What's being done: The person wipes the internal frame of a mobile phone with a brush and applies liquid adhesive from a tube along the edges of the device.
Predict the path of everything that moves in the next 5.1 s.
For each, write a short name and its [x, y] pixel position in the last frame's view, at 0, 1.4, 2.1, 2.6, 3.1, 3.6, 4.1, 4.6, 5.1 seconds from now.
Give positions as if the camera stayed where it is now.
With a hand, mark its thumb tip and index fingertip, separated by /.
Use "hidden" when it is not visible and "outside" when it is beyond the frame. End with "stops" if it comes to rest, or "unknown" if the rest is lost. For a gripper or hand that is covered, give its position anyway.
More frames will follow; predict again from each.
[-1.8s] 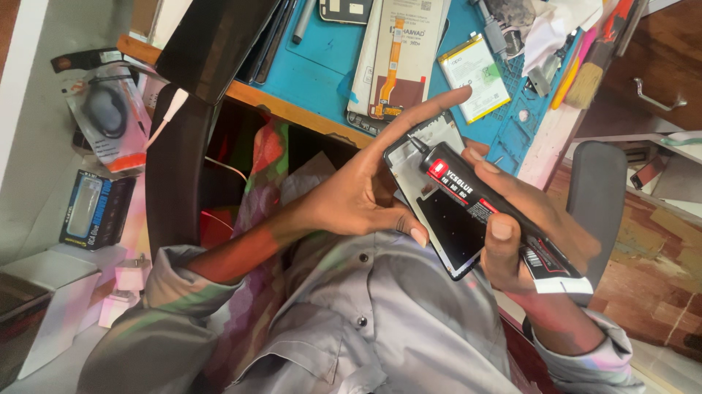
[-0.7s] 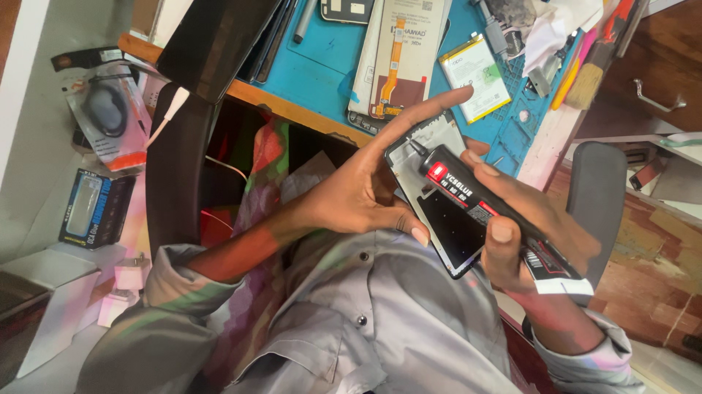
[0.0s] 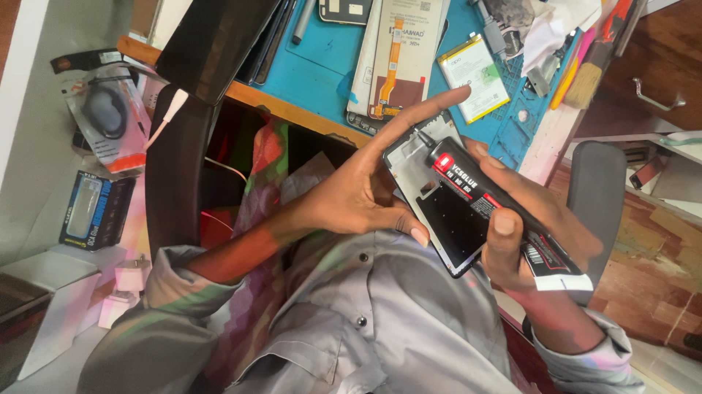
black and red glue tube: [502, 209] [504, 211] [506, 206] [507, 206] [512, 199] [517, 193] [518, 193] [519, 193] [523, 190]
right hand: [500, 208]/[494, 165] [501, 207]/[495, 165] [503, 206]/[497, 158] [504, 207]/[499, 158] [510, 201]/[505, 154] [517, 195]/[512, 149] [518, 193]/[513, 147] stops

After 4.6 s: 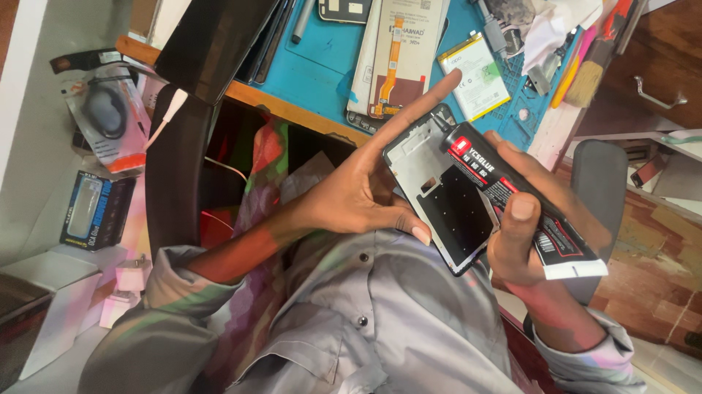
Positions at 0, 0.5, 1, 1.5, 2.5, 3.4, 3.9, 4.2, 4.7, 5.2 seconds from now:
right hand: [520, 193]/[514, 145] [522, 190]/[517, 146] [521, 188]/[515, 147] [519, 188]/[513, 147] [532, 182]/[524, 140] stops

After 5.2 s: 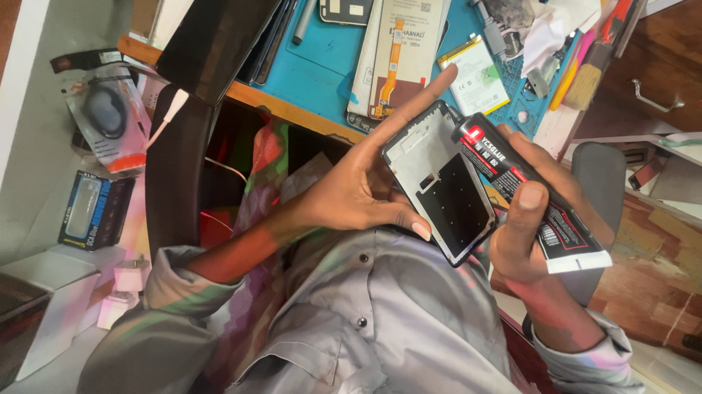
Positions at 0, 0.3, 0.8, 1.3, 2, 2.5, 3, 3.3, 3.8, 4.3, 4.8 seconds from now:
black and silver phone frame: [440, 183] [440, 180] [437, 176] [438, 178] [435, 174] [433, 170] [435, 172] [434, 170] [423, 148] [456, 165] [451, 178]
black and red glue tube: [528, 187] [527, 187] [525, 188] [523, 189] [522, 186] [530, 191] [525, 189] [524, 189] [591, 153] [555, 112] [577, 128]
left hand: [431, 232]/[438, 88] [430, 231]/[435, 85] [428, 224]/[430, 78] [428, 229]/[436, 78] [427, 222]/[431, 74] [425, 215]/[429, 68] [426, 220]/[429, 72] [427, 217]/[430, 69] [421, 212]/[376, 28] [382, 266]/[397, 74] [387, 125]/[458, 139]
right hand: [531, 184]/[526, 139] [531, 184]/[526, 138] [529, 184]/[524, 141] [527, 181]/[524, 138] [525, 182]/[523, 140] [533, 182]/[530, 138] [526, 183]/[522, 139] [527, 181]/[523, 138] [642, 165]/[594, 120] [598, 116]/[541, 94] [630, 129]/[572, 103]

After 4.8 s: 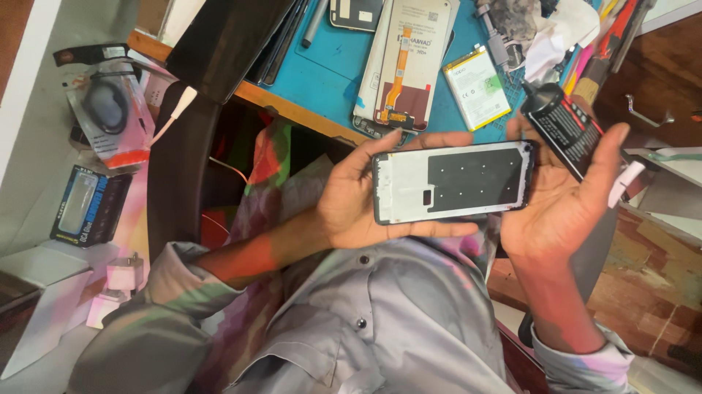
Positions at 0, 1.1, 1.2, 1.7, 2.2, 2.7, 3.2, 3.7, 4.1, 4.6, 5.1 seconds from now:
black and silver phone frame: [454, 182] [432, 158] stops
black and red glue tube: [575, 138] [448, 212] [448, 212] [450, 210] [450, 211] [450, 209] [455, 207] [457, 204] [456, 206] [459, 203] [462, 201]
left hand: [394, 128]/[462, 144] [384, 109]/[451, 101] [386, 109]/[452, 98] [388, 109]/[451, 104] [389, 108]/[451, 102] [386, 110]/[450, 102] [382, 119]/[444, 105] [386, 109]/[445, 105] stops
right hand: [625, 140]/[571, 113] [444, 215]/[444, 177] [444, 215]/[445, 175] [447, 211]/[448, 174] [446, 213]/[448, 174] [445, 212]/[446, 174] [450, 208]/[450, 172] [453, 206]/[452, 167] [451, 206]/[451, 170] [450, 204]/[453, 166] [453, 202]/[457, 164]

